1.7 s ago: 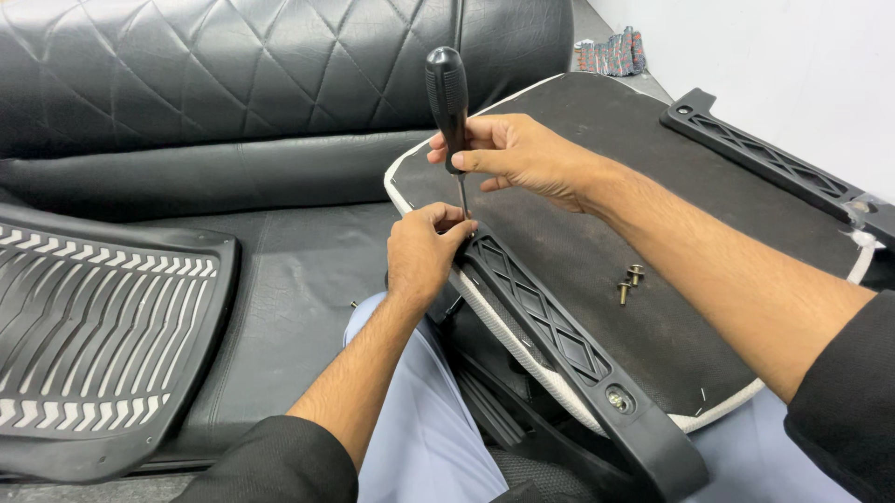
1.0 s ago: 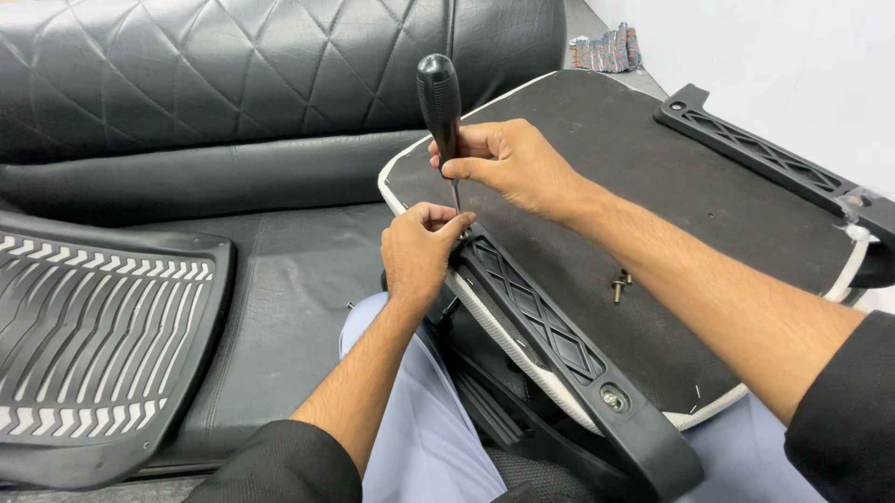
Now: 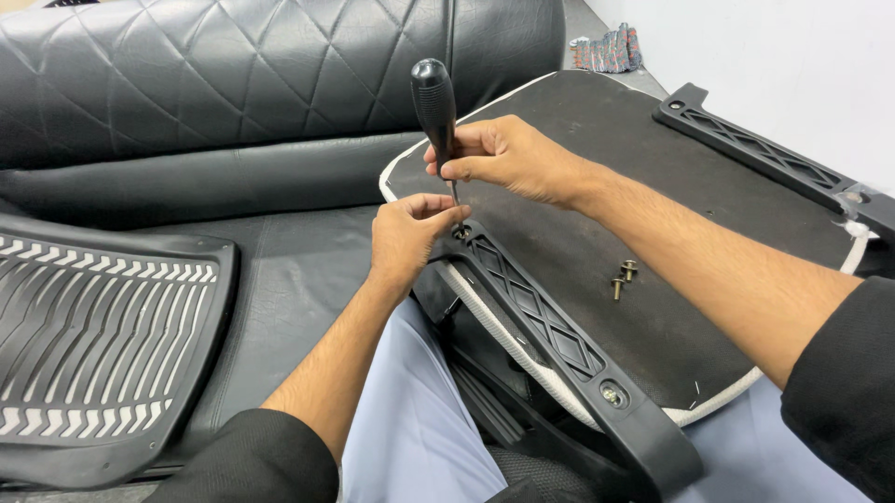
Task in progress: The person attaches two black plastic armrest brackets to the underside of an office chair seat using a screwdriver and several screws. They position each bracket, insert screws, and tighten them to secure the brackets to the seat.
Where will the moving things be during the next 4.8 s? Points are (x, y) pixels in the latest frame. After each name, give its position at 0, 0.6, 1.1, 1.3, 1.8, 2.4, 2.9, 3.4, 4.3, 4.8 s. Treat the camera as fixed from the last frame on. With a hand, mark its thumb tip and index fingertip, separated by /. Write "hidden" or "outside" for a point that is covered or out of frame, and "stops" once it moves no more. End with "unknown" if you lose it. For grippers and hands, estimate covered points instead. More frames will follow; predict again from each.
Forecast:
right hand: (445, 170)/(426, 155) (445, 157)/(424, 136) (447, 168)/(425, 148) (443, 169)/(427, 150) (442, 170)/(442, 147) (448, 168)/(431, 156) (444, 171)/(430, 155) (445, 165)/(426, 137) (444, 175)/(429, 150) (447, 162)/(429, 148)

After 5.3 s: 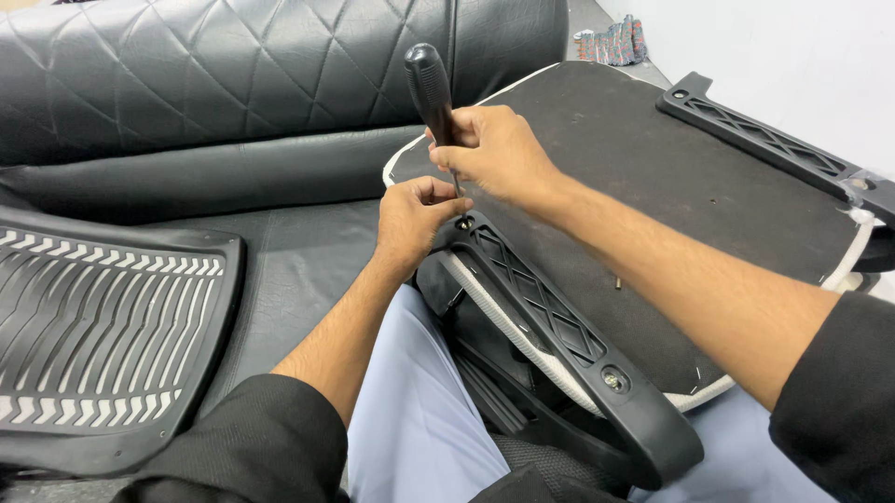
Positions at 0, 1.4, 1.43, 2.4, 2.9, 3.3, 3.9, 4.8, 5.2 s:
left hand: (468, 205)/(462, 201) (468, 188)/(458, 184) (468, 188)/(457, 184) (466, 187)/(456, 182) (467, 191)/(457, 183) (467, 195)/(454, 194) stops
right hand: (437, 154)/(434, 145) (446, 151)/(432, 126) (447, 150)/(433, 125) (443, 148)/(441, 134) (456, 165)/(434, 141) (449, 165)/(436, 149) (444, 164)/(443, 149) (441, 161)/(430, 144) (441, 164)/(436, 149)

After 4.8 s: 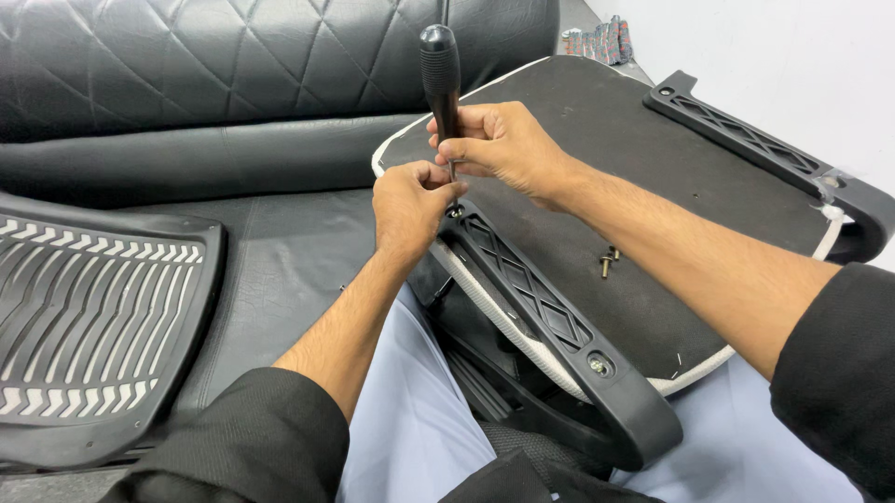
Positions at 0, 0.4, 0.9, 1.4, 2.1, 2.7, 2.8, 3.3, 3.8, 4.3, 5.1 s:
black-handled screwdriver: (446, 110) (448, 116) (452, 116) (446, 116) (684, 199) (728, 220) (733, 223) (716, 220) (715, 221) (707, 230) (709, 234)
left hand: (463, 187)/(452, 190) (463, 192)/(456, 190) (463, 193)/(455, 191) (461, 187)/(456, 184) (622, 316)/(613, 304) (633, 323)/(618, 307) (633, 324)/(620, 307) (620, 311)/(617, 295) (620, 309)/(616, 293) (616, 313)/(614, 300) (623, 317)/(615, 301)
right hand: (441, 150)/(429, 132) (441, 154)/(436, 139) (442, 143)/(433, 133) (433, 143)/(428, 132) (652, 231)/(625, 209) (677, 255)/(637, 226) (682, 260)/(641, 231) (682, 253)/(647, 227) (684, 254)/(650, 225) (662, 266)/(648, 233) (655, 275)/(632, 247)

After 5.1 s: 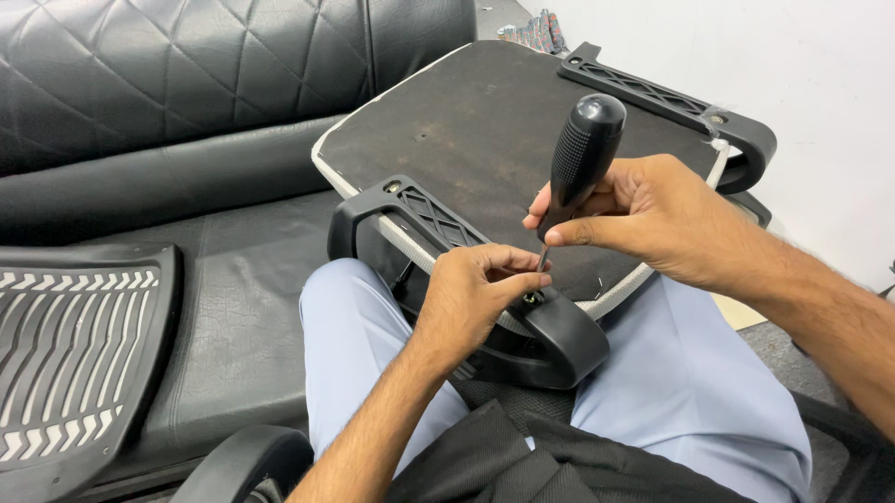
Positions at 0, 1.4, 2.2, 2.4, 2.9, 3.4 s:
black-handled screwdriver: (568, 190) (559, 207) (553, 210) (546, 214) (522, 212) (522, 212)
office chair seat with black armrests: (520, 168) (520, 168) (566, 160) (573, 162) (558, 168) (550, 160)
left hand: (545, 281)/(541, 269) (493, 191)/(487, 177) (452, 225)/(441, 237) (455, 224)/(444, 237) (471, 250)/(451, 249) (419, 301)/(401, 282)
right hand: (559, 237)/(541, 216) (541, 210)/(546, 219) (534, 231)/(550, 196) (528, 238)/(546, 197) (525, 300)/(529, 229) (567, 265)/(567, 197)

